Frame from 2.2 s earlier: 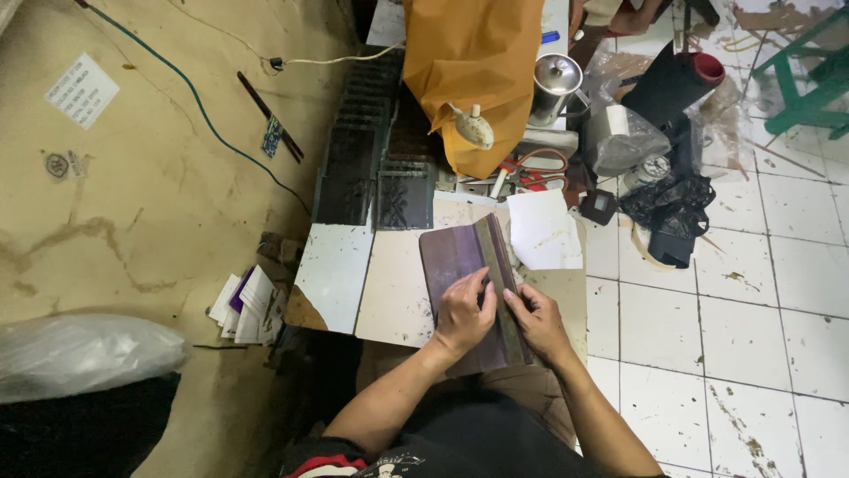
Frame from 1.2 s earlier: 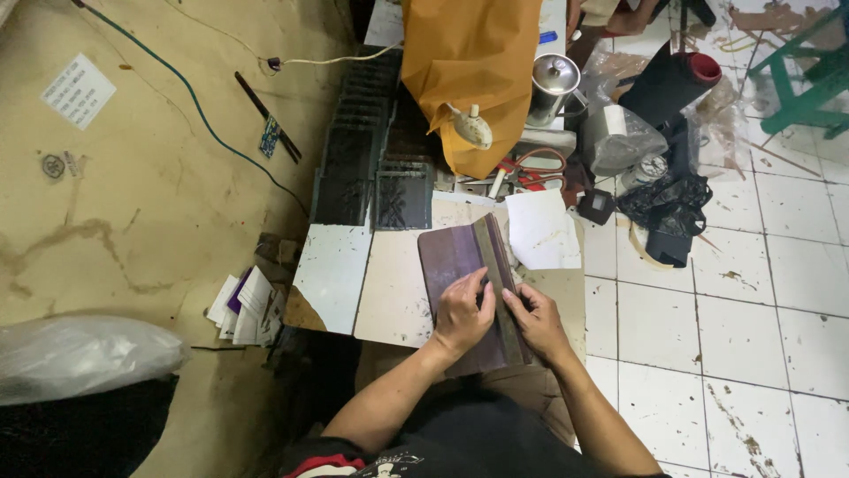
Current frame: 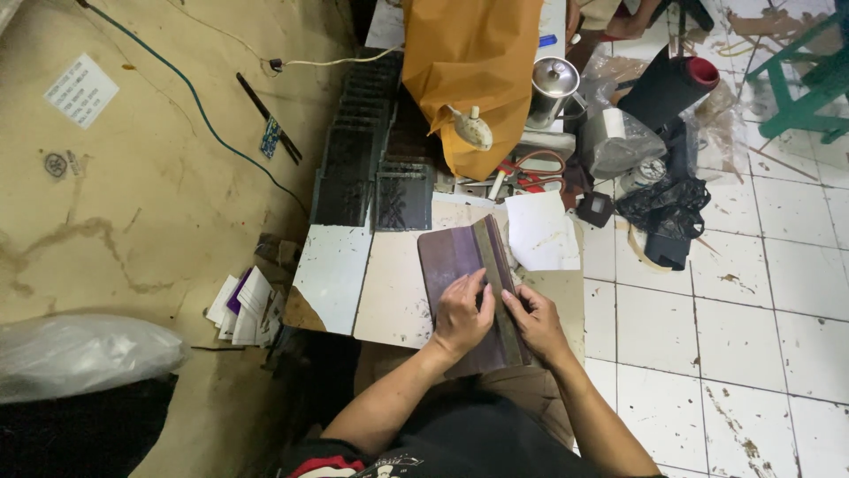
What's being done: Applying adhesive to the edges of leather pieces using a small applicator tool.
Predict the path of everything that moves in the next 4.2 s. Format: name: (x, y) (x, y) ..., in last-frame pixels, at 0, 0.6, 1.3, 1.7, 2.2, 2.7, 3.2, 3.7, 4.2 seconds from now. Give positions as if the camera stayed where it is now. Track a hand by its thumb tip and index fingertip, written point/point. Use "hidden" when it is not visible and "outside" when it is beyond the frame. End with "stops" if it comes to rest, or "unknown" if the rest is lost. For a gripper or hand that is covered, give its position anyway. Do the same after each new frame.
left hand: (490, 288)/(487, 269) (488, 287)/(484, 268) (489, 288)/(484, 270) (488, 288)/(485, 270) (489, 288)/(487, 269) (489, 289)/(487, 263) (485, 277)/(482, 248) (463, 270)/(465, 265) (488, 242)/(481, 220)
right hand: (505, 293)/(505, 306) (505, 292)/(507, 307) (505, 293)/(506, 307) (504, 292)/(505, 307) (505, 293)/(508, 307) (502, 292)/(508, 303) (491, 293)/(497, 292) (489, 283)/(494, 271) (496, 279)/(501, 265)

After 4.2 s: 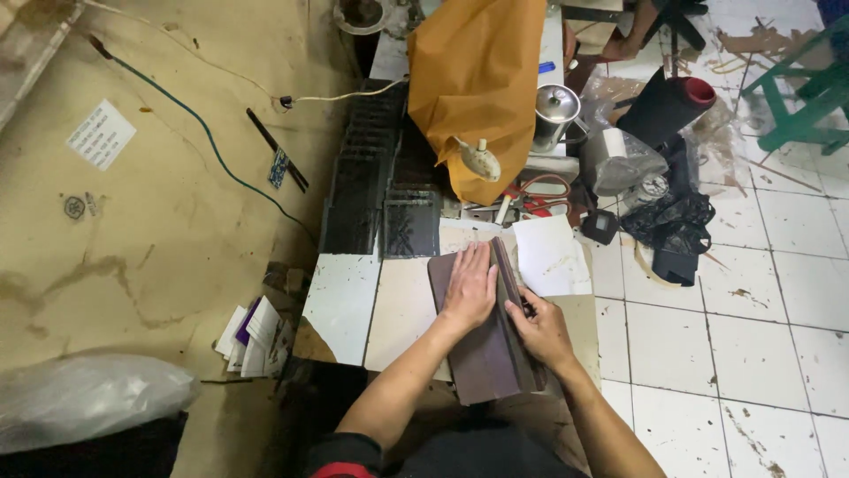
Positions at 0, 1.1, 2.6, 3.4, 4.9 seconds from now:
stack of brown leather pieces: (486, 320) (484, 312) (482, 304) stops
left hand: (497, 269)/(489, 246) (500, 285)/(494, 263) (501, 299)/(497, 279) (512, 356)/(512, 336) (506, 399)/(505, 351)

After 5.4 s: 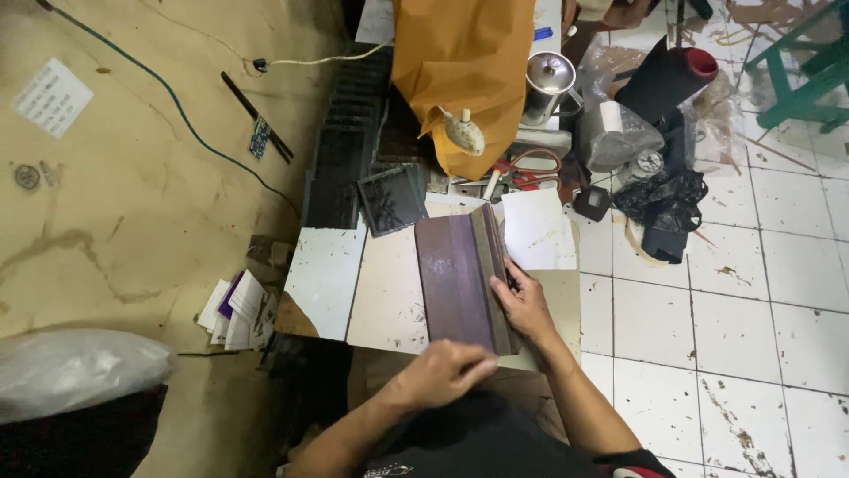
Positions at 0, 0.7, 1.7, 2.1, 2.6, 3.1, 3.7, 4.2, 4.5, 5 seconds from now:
left hand: (492, 364)/(497, 358) (480, 374)/(497, 356) (493, 358)/(485, 359) (494, 355)/(490, 353) (489, 346)/(490, 345) (491, 344)/(479, 346) (479, 331)/(485, 329) (487, 335)/(484, 336) (488, 336)/(480, 340) (489, 337)/(475, 342)

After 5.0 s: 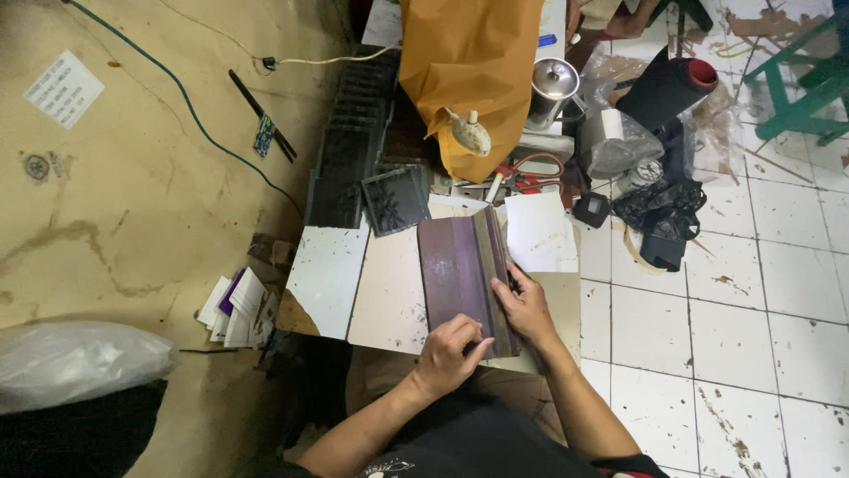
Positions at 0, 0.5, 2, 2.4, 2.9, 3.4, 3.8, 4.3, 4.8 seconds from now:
left hand: (490, 338)/(476, 342) (492, 339)/(477, 342) (492, 337)/(478, 342) (491, 337)/(479, 341) (490, 337)/(482, 339) (494, 343)/(492, 317) (493, 346)/(493, 321) (495, 358)/(494, 332) (494, 365)/(495, 342)

